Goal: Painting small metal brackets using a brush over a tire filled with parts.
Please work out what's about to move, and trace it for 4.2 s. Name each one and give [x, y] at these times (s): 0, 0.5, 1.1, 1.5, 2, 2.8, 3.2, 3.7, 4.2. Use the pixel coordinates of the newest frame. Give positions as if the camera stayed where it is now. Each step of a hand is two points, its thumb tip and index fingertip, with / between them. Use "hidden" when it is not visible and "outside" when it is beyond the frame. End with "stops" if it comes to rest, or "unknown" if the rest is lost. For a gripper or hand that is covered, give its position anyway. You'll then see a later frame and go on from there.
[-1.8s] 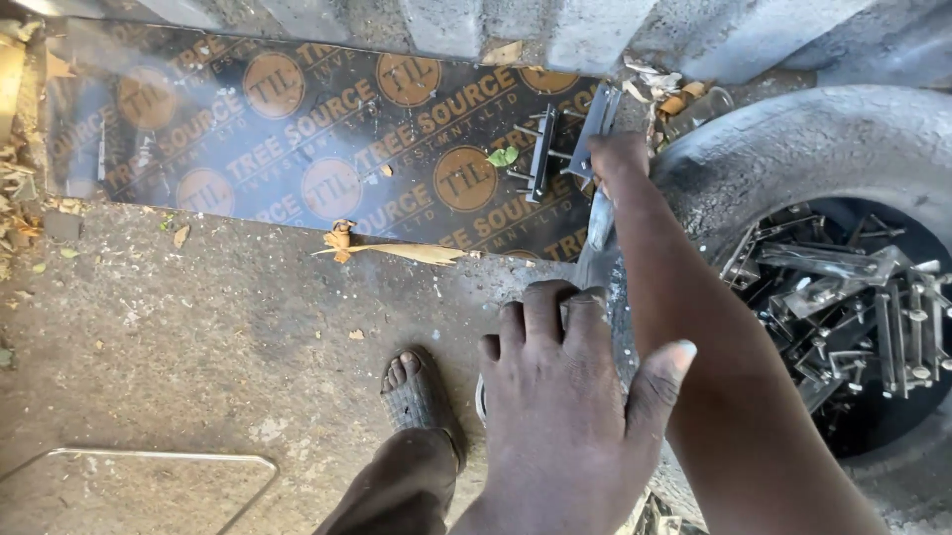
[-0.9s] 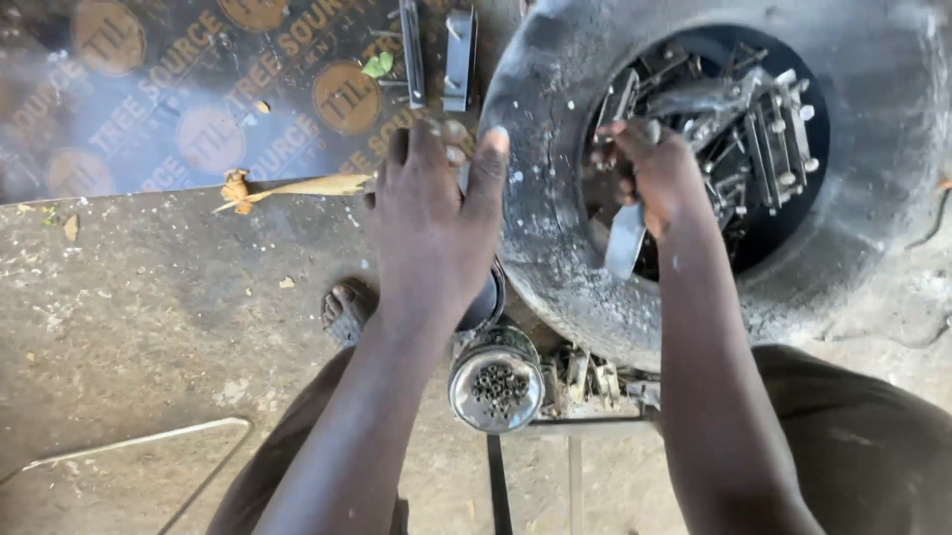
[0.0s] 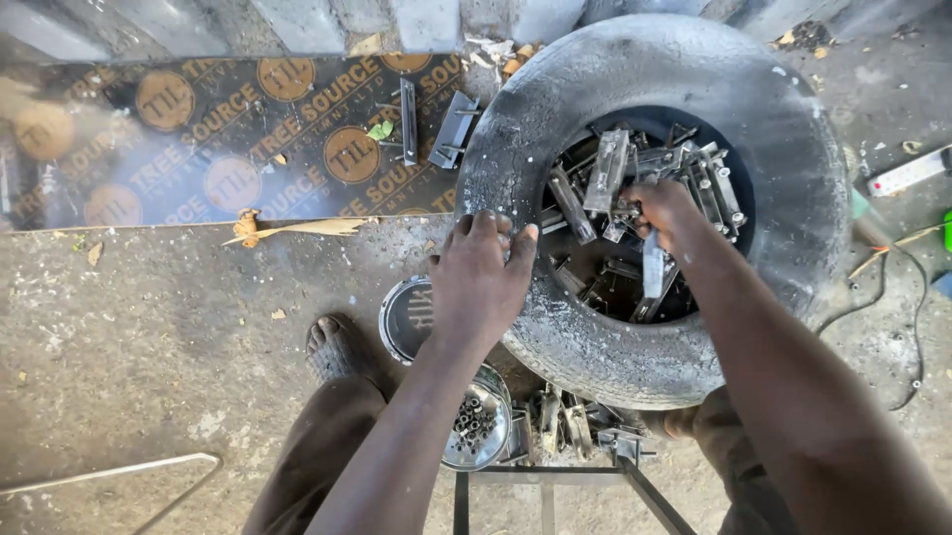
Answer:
paintbrush: [653, 250] [648, 243] [681, 268] [709, 290] [690, 275] [658, 253] [656, 259] stops
grey painted bracket with bolts: [454, 129] [454, 129] [460, 113] [466, 118] [447, 116] [450, 102] [448, 97] [439, 97] [407, 104]
grey painted bracket with bolts: [408, 122] [408, 122] [408, 122] [408, 122] [408, 122] [408, 122] [408, 122] [409, 109] [386, 128]
left hand: [527, 231]/[505, 234] [426, 184]/[405, 189] [470, 127]/[448, 130] [461, 144]/[458, 142] [415, 113]/[429, 128] [456, 146]/[470, 134] [444, 144]/[446, 113] [418, 130]/[412, 123] [409, 137]/[414, 134]
right hand: [631, 197]/[635, 203] [603, 205]/[611, 199] [631, 266]/[622, 259] [658, 287]/[643, 286] [640, 271]/[628, 265] [607, 240]/[603, 225] [609, 246]/[604, 231] [609, 256]/[605, 240] [605, 263]/[600, 247]

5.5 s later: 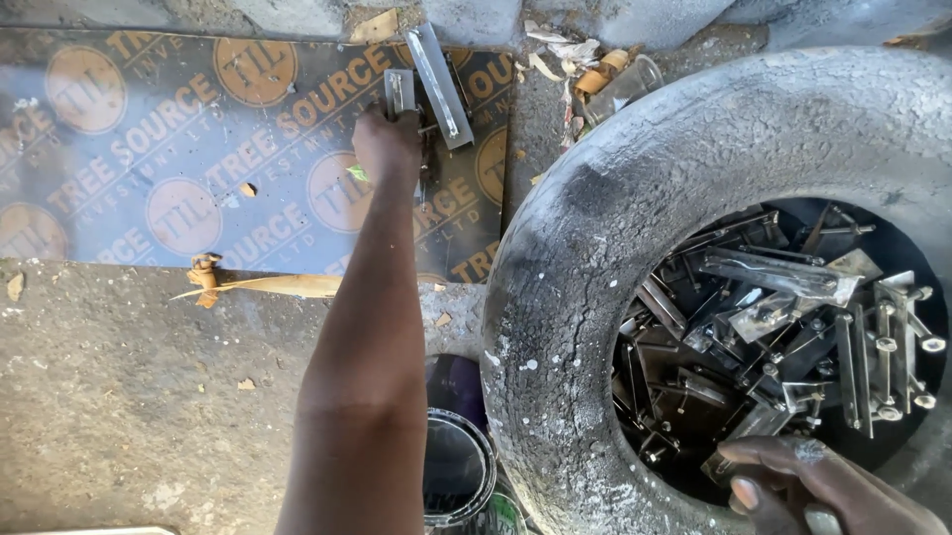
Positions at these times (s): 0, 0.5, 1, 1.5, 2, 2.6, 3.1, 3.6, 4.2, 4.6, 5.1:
paintbrush: [823, 522] outside outside outside outside outside outside outside hidden hidden hidden
grey painted bracket with bolts: [402, 119] [369, 145] [378, 108] [365, 128] stops
metal angle bracket with holes: hidden hidden hidden hidden [705, 377] outside outside outside [490, 494] [499, 522] [514, 532]
metal strip with two long bolts: hidden hidden hidden hidden hidden outside outside outside [611, 522] [578, 504] outside
left hand: [400, 125]/[406, 126] [360, 128]/[356, 135] [341, 98]/[334, 93] [794, 264]/[744, 248] [686, 397]/[688, 370] outside outside/[565, 490] outside [457, 519]/[450, 455] outside/[467, 485] outside/[485, 488]

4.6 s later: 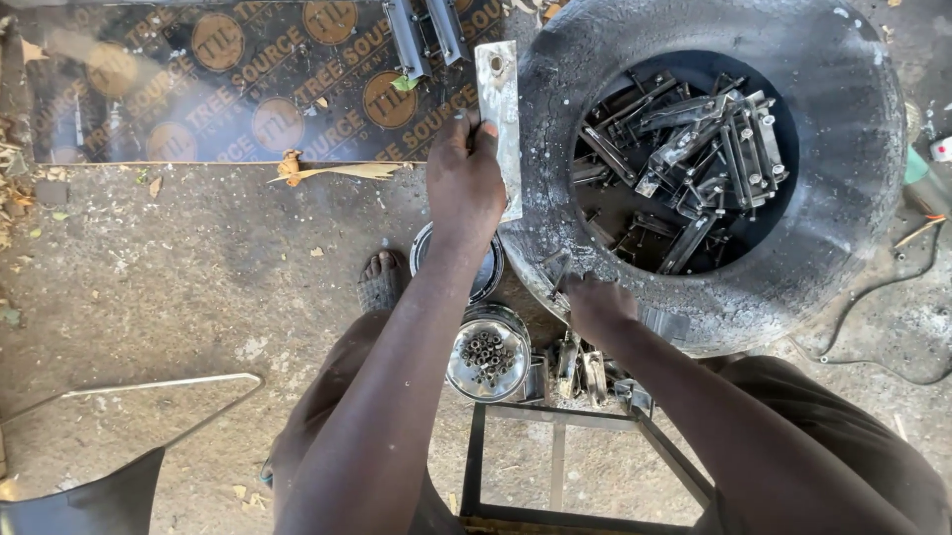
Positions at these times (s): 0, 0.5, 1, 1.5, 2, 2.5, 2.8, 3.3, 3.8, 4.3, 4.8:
paintbrush: hidden hidden [628, 239] [609, 250] [489, 281] [465, 253] [461, 249] [465, 250] [459, 242] [488, 245] [634, 147]
metal angle bracket with holes: [500, 131] [507, 136] [589, 168] [576, 141] [403, 173] [325, 154] [305, 138] [313, 122] [324, 123] [377, 113] [544, 136]
metal strip with two long bolts: [565, 285] [588, 295] stops
left hand: [486, 133]/[484, 123] [493, 134]/[493, 125] [567, 156]/[568, 156] [557, 153]/[539, 168] [353, 151]/[369, 174] [307, 143]/[316, 169] [286, 127]/[304, 156] [295, 122]/[311, 152] [312, 121]/[334, 145] [330, 120]/[364, 146] [486, 118]/[515, 158]
right hand: [577, 312]/[577, 296] [570, 265]/[591, 262] [586, 154]/[597, 181] [615, 121]/[581, 174] [494, 248]/[506, 255] [457, 254]/[465, 249] [447, 250]/[454, 252] [469, 238]/[473, 235] [449, 247]/[456, 248] [510, 221]/[504, 233] [685, 129]/[660, 134]

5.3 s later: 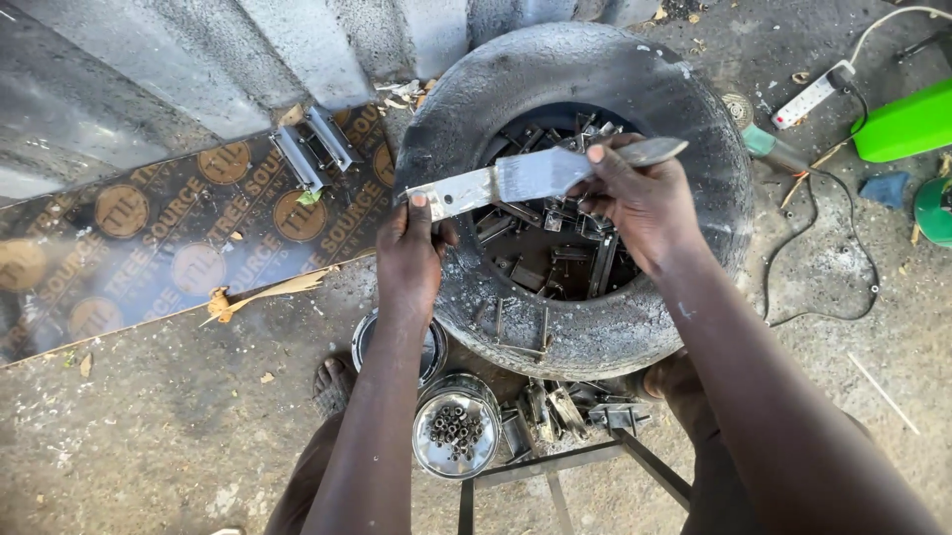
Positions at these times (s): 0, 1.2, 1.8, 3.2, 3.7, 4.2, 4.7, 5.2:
paintbrush: [577, 166] [596, 143] [604, 141] [584, 149] [551, 163] [562, 165] [547, 163] [617, 142]
metal angle bracket with holes: [464, 193] [466, 186] [461, 185] [485, 198] [520, 217] [488, 198] [487, 208] [482, 194]
left hand: [415, 196]/[448, 216] [401, 197]/[429, 221] [400, 197]/[429, 220] [441, 233]/[448, 222] [471, 233]/[473, 235] [452, 235]/[457, 226] [446, 240]/[450, 234] [441, 231]/[443, 233]
right hand: [596, 152]/[596, 151] [615, 128]/[614, 129] [620, 122]/[619, 129] [617, 117]/[612, 134] [587, 129]/[574, 131] [585, 141]/[579, 150] [544, 160]/[543, 164] [647, 121]/[637, 130]

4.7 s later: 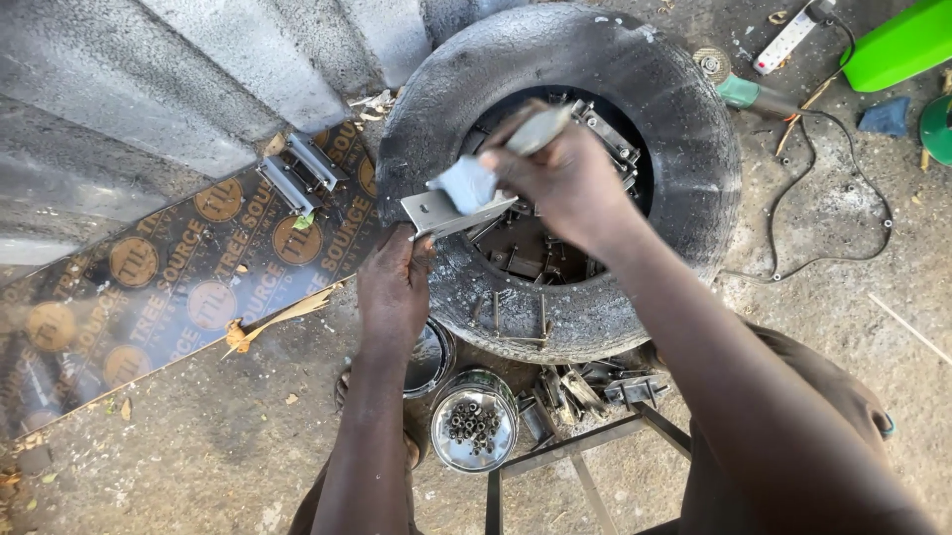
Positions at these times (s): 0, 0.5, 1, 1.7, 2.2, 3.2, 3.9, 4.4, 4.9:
paintbrush: [498, 160] [571, 126] [582, 139] [590, 140] [503, 159] [601, 121] [569, 152] [558, 159] [523, 193]
metal angle bracket with holes: [458, 211] [449, 198] [443, 193] [486, 212] [486, 215] [470, 200] [445, 278] [443, 287] [414, 303]
left hand: [424, 248]/[427, 242] [414, 241]/[417, 242] [409, 236]/[416, 232] [459, 246]/[451, 262] [450, 245]/[452, 252] [440, 246]/[441, 251] [435, 278]/[437, 279] [431, 288]/[428, 285] [401, 318]/[389, 320]
right hand: [494, 158]/[495, 162] [594, 101]/[589, 111] [593, 112]/[589, 118] [584, 122]/[590, 125] [510, 135]/[501, 139] [609, 96]/[607, 112] [567, 138]/[573, 144] [549, 139]/[560, 146] [515, 168]/[523, 176]

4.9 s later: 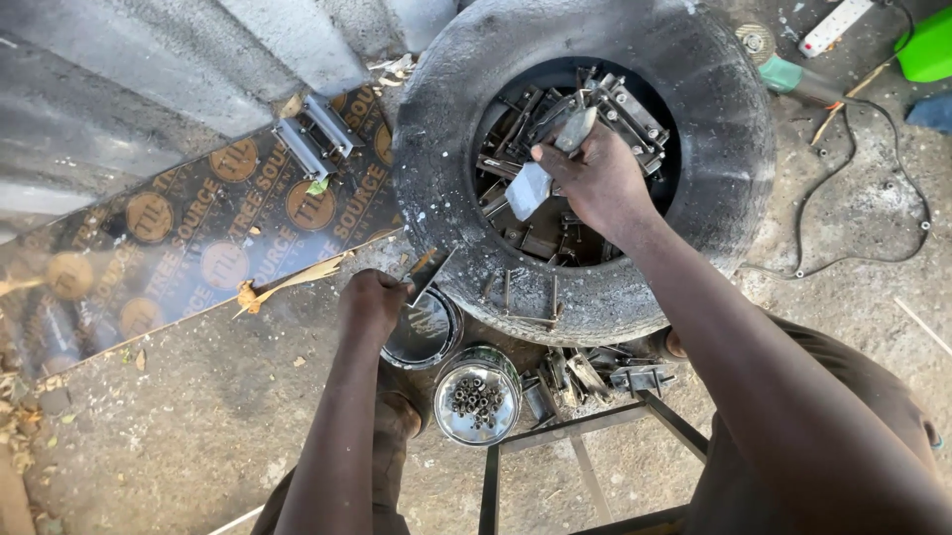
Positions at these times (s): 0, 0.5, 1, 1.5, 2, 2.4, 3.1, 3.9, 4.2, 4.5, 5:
paintbrush: [547, 165] [524, 177] [444, 290] [416, 304] [417, 304] [425, 289] [539, 181] [520, 175] [515, 176] [515, 167] [568, 119]
metal angle bracket with holes: [425, 273] [441, 281] [340, 234] [245, 234] [230, 241] [257, 210] [394, 178] [491, 178] [484, 178] [485, 171] [481, 181]
left hand: [412, 287]/[399, 288] [427, 308]/[419, 309] [322, 267]/[321, 284] [220, 259]/[244, 262] [203, 261]/[231, 262] [231, 250]/[251, 251] [375, 221]/[375, 227] [451, 212]/[452, 233] [449, 211]/[448, 228] [451, 217]/[443, 225] [446, 211]/[436, 214]
right hand: [541, 138]/[549, 147] [516, 160]/[523, 171] [447, 289]/[448, 285] [409, 312]/[414, 308] [412, 311]/[416, 306] [428, 274]/[429, 280] [551, 140]/[549, 155] [536, 132]/[525, 154] [532, 131]/[522, 154] [542, 124]/[525, 148] [585, 88]/[574, 107]

